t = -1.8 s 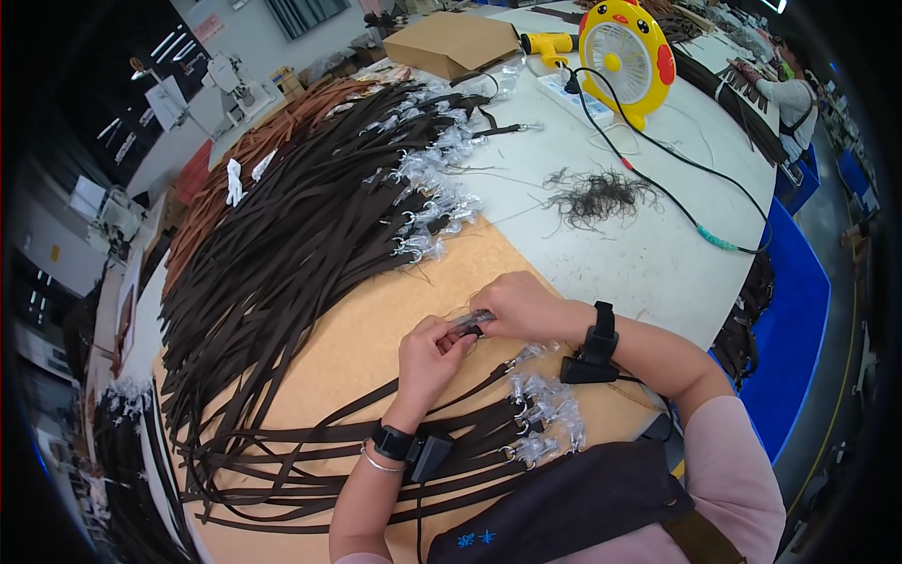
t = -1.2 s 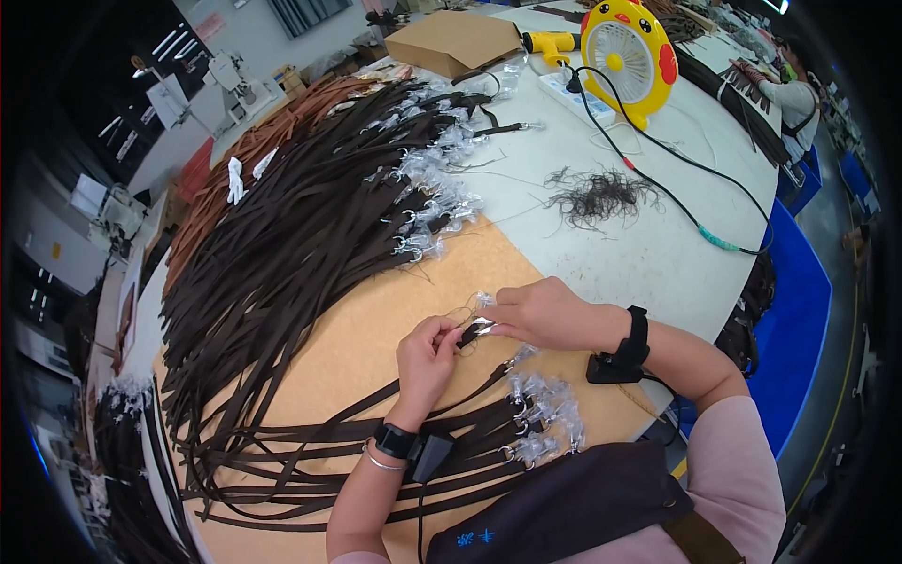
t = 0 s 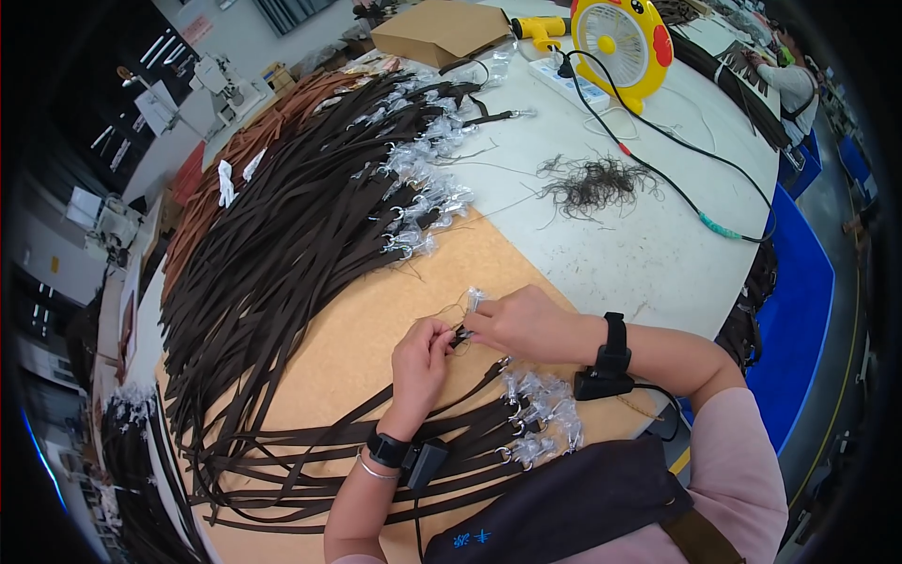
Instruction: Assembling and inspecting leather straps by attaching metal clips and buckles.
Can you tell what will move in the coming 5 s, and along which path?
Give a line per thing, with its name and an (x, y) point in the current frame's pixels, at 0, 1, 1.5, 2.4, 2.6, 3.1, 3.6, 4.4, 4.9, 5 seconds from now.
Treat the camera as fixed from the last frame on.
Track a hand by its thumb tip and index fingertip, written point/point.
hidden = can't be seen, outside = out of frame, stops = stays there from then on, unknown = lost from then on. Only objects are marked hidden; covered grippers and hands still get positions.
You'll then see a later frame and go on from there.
metal thread snips: (469, 331) (490, 294) (504, 307) (500, 231) (528, 208) (481, 270) (431, 294) (454, 294) (468, 295) (469, 293)
dark brown leather strap with metal clip: (382, 396) (383, 395) (369, 394) (357, 391) (353, 391) (356, 401) hidden hidden (373, 379) (377, 371)
left hand: (447, 333)/(447, 335) (461, 351)/(472, 342) (439, 346)/(436, 334) (421, 336)/(424, 324) (413, 325)/(414, 316) (404, 325)/(408, 317) (416, 321)/(413, 312) (408, 327)/(414, 324) (445, 333)/(440, 316) (459, 331)/(452, 314)
right hand: (477, 342)/(484, 327) (485, 304)/(472, 282) (518, 310)/(516, 304) (513, 241)/(517, 239) (549, 216)/(550, 214) (463, 281)/(448, 267) (416, 309)/(434, 307) (436, 319)/(444, 312) (468, 314)/(474, 323) (468, 311)/(473, 323)

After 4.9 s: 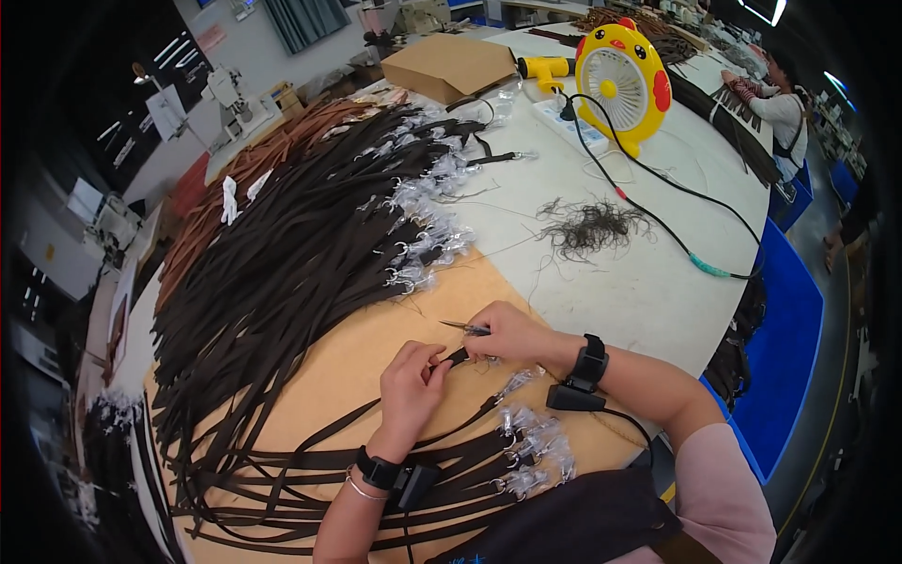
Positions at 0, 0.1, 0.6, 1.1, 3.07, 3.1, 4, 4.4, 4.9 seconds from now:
metal thread snips: (469, 329) (470, 327) (495, 283) (476, 352) (498, 316) (494, 319) (502, 291) (486, 316) (500, 277)
dark brown leather strap with metal clip: (374, 405) (378, 397) (381, 394) (383, 394) (395, 386) (395, 386) (357, 426) (366, 428) (365, 429)
left hand: (446, 364)/(442, 348) (458, 362)/(452, 346) (450, 350)/(449, 352) (456, 349)/(456, 352) (401, 319)/(401, 294) (398, 322)/(397, 296) (426, 351)/(440, 348) (436, 355)/(448, 358) (428, 350)/(445, 349)
right hand: (469, 346)/(473, 355) (468, 344)/(472, 356) (494, 296)/(495, 283) (485, 364)/(484, 349) (483, 332)/(486, 316) (482, 336)/(484, 319) (475, 302)/(480, 296) (472, 333)/(477, 329) (489, 289)/(492, 253)

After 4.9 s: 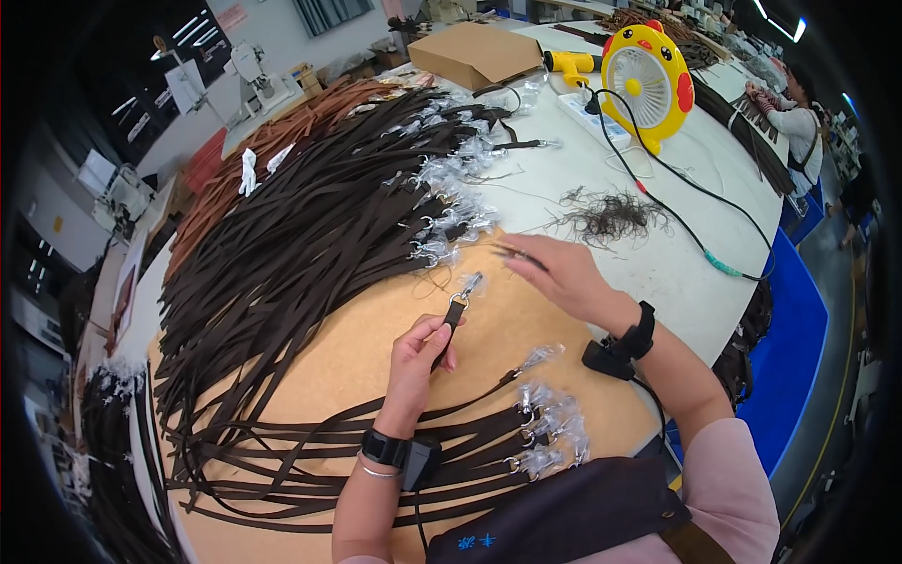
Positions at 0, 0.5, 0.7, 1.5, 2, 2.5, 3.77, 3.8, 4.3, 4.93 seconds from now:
metal thread snips: (521, 257) (479, 323) (487, 321) (563, 195) (433, 261) (522, 297) (491, 321) stops
dark brown leather strap with metal clip: hidden hidden hidden (337, 287) (390, 345) (397, 356) stops
left hand: (447, 326)/(463, 326) (453, 332)/(465, 331) (453, 330)/(468, 329) (334, 288)/(325, 277) (362, 377)/(359, 375) (346, 368)/(338, 357) (475, 314)/(479, 314) stops
right hand: (510, 268)/(515, 233) (483, 338)/(488, 319) (484, 334)/(487, 317) (561, 194)/(552, 211) (441, 271)/(437, 259) (515, 325)/(512, 304) (506, 330)/(501, 318) stops

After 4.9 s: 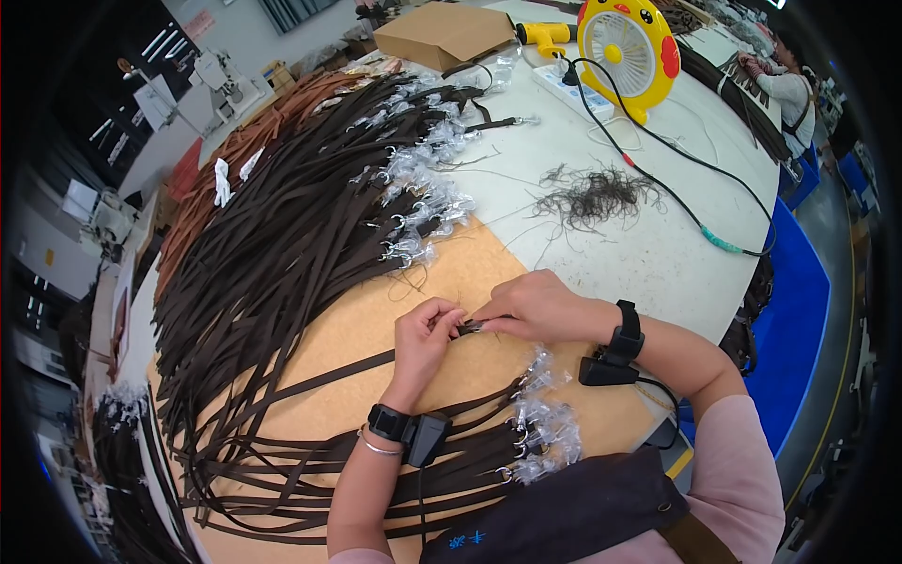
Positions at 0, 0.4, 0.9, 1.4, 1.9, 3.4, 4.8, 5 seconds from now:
metal thread snips: (474, 324) (474, 327) (476, 329) (542, 227) (489, 309) (478, 334) stops
dark brown leather strap with metal clip: (378, 360) (378, 360) (376, 361) (419, 345) (366, 352) (379, 364) stops
left hand: (460, 312)/(463, 315) (460, 311)/(464, 317) (455, 309)/(460, 315) (455, 264)/(487, 236) (448, 346)/(441, 336) (461, 331)/(462, 335) (451, 333)/(452, 339) (453, 336)/(452, 341)
right hand: (490, 332)/(487, 321) (486, 334)/(481, 323) (485, 338)/(480, 326) (522, 232)/(523, 221) (493, 337)/(499, 315) (490, 342)/(486, 326) (482, 344)/(487, 332) (482, 345)/(490, 334)

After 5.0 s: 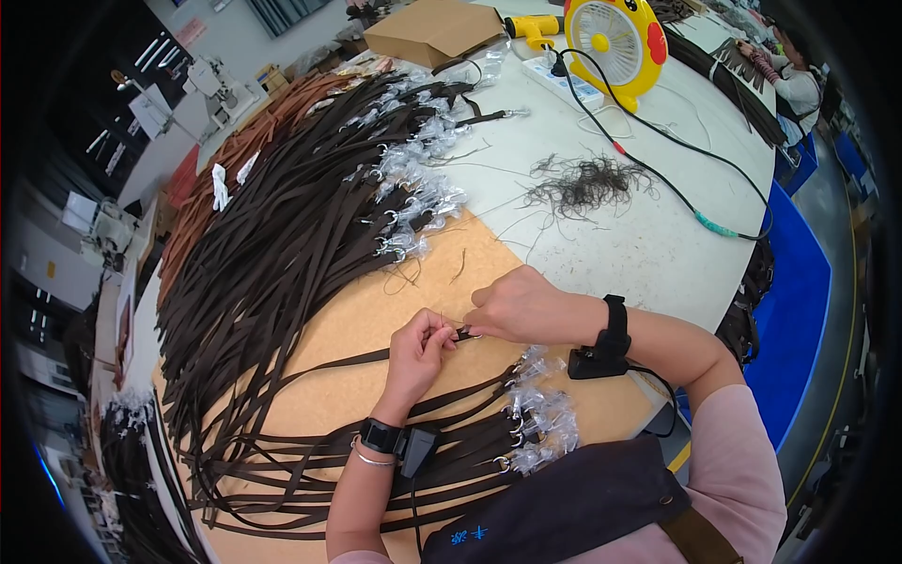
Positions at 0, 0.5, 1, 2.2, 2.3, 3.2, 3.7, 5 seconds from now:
metal thread snips: (469, 330) (469, 330) (487, 243) (457, 308) (451, 319) (446, 326) (452, 327) (474, 221)
dark brown leather strap with metal clip: (375, 355) (374, 354) (400, 353) (359, 394) (360, 396) (361, 400) (362, 400) (411, 395)
left hand: (449, 328)/(448, 333) (447, 326)/(448, 331) (399, 316)/(391, 296) (424, 339)/(435, 329) (424, 340)/(434, 330) (422, 339)/(433, 331) (425, 341)/(434, 331) (301, 309)/(299, 305)
right hand: (476, 335)/(484, 325) (477, 334)/(487, 323) (484, 254)/(484, 258) (457, 322)/(466, 298) (460, 337)/(467, 315) (456, 341)/(466, 324) (460, 338)/(456, 323) (478, 228)/(484, 247)

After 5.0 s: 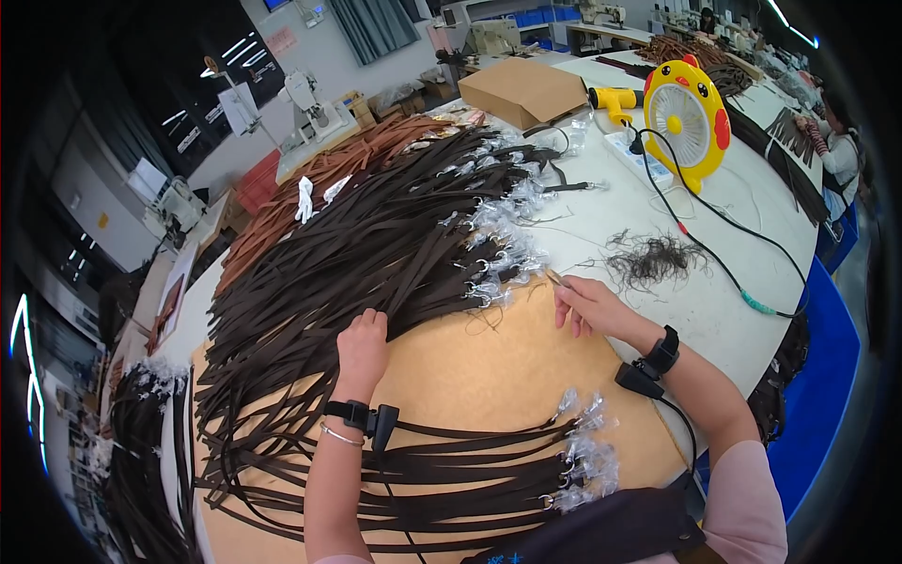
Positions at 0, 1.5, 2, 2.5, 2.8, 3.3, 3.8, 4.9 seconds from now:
metal thread snips: (558, 281) (576, 345) (581, 351) (576, 346) (579, 344) (558, 362) (556, 365) (550, 367)
dark brown leather strap with metal clip: (393, 319) (470, 397) (474, 399) (468, 400) (503, 387) (452, 409) stops
left hand: (381, 330)/(380, 326) (417, 411)/(414, 390) (427, 406)/(428, 399) (420, 334)/(425, 337) (514, 337)/(525, 310) (534, 377)/(529, 365) stops
right hand: (561, 287)/(563, 305) (571, 364)/(561, 337) (574, 365)/(568, 350) (570, 358)/(568, 344) (570, 356)/(567, 342) (569, 371)/(566, 356) (571, 372)/(565, 357) (567, 372)/(558, 360)

